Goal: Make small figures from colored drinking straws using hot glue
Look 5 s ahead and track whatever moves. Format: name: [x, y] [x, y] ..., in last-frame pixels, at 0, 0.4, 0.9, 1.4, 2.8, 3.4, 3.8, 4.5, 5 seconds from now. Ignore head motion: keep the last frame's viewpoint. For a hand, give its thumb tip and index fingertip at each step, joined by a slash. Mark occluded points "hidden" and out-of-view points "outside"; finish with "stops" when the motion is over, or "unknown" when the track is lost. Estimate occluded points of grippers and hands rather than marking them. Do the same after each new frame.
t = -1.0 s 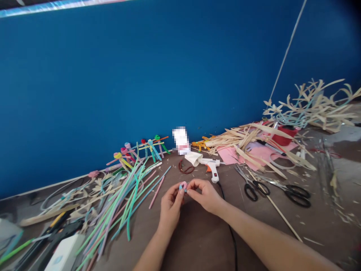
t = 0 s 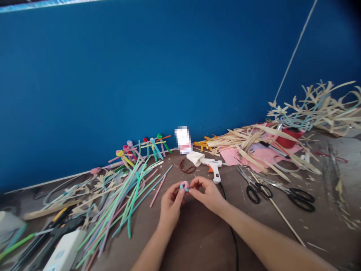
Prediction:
left hand: [184, 189]/[184, 183] [185, 189]/[186, 182] [185, 187]/[187, 182] [184, 189]/[181, 181] [185, 195]/[185, 185] [188, 196]/[186, 186] stops

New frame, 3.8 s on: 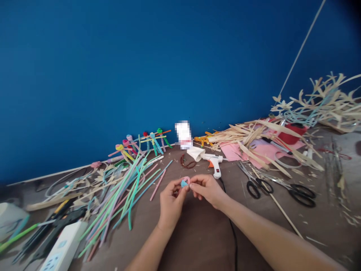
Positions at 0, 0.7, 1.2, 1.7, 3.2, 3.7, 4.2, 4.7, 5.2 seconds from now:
right hand: [189, 185]/[187, 187] [188, 182]/[190, 188] [188, 183]/[189, 188] [187, 186]/[188, 185] [188, 183]/[191, 187] [187, 184]/[191, 188] [187, 185]/[190, 188] [188, 184]/[189, 181] [194, 174]/[195, 174]

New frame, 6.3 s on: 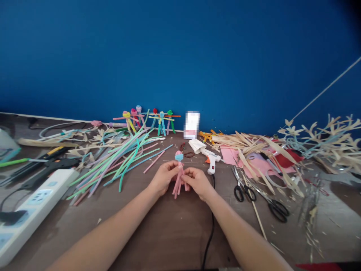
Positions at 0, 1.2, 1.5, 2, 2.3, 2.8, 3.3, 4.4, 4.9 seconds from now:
left hand: [182, 165]/[183, 168] [183, 168]/[183, 171] [183, 168]/[182, 170] [184, 169]/[183, 171] [183, 167]/[181, 169] [186, 172]/[186, 172] [184, 169]/[184, 173] [182, 164]/[183, 168] [182, 165]/[183, 169]

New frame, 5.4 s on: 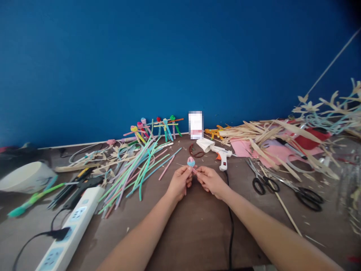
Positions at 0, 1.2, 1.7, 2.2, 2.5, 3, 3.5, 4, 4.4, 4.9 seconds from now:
left hand: [192, 167]/[195, 169] [187, 164]/[188, 163] [188, 164]/[189, 165] [196, 171]/[197, 172] [195, 171]/[198, 174] [195, 171]/[198, 172] [194, 169]/[199, 173] [196, 170]/[200, 172] [197, 169]/[199, 175] [187, 164]/[192, 165]
right hand: [195, 173]/[196, 175] [199, 168]/[197, 175] [196, 170]/[193, 174] [194, 171]/[196, 181] [195, 170]/[194, 175] [197, 169]/[195, 174] [199, 168]/[195, 173] [199, 168]/[197, 168] stops

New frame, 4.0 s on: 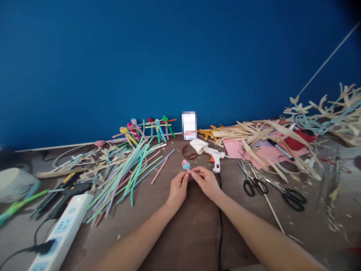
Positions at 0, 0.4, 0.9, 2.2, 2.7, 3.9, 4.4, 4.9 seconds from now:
pink straw figure with blue and pink head: [187, 171] [189, 173] [187, 175] [184, 176] [189, 173] [191, 172] [182, 173] [146, 157]
left hand: [188, 174]/[192, 175] [190, 174]/[192, 179] [179, 169]/[185, 169] [179, 169]/[187, 174] [186, 173]/[191, 180] [193, 178]/[196, 173] [184, 172]/[188, 171] [141, 151]/[144, 153]
right hand: [192, 173]/[189, 172] [193, 170]/[189, 171] [191, 170]/[187, 172] [189, 172]/[185, 173] [189, 173]/[190, 180] [193, 170]/[190, 174] [188, 177]/[182, 176] [194, 171]/[190, 174]

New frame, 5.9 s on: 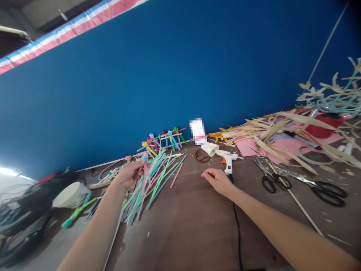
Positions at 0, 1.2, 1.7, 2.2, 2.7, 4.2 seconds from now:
pink straw figure with blue and pink head: [147, 169] [194, 178] [178, 174] [172, 172] [171, 176] [197, 177]
long bent teal-green straw: [125, 202] [228, 197] [214, 183] [207, 181] [203, 182] [215, 195]
left hand: [145, 162]/[148, 165] [193, 171]/[197, 171] [174, 166]/[176, 167] [169, 165]/[171, 166] [169, 166]/[169, 168] [193, 172]/[197, 171]
right hand: [204, 174]/[201, 178] [205, 173]/[207, 173] [205, 178]/[208, 184] [202, 180]/[201, 179] [202, 183]/[204, 186] [201, 177]/[200, 175]

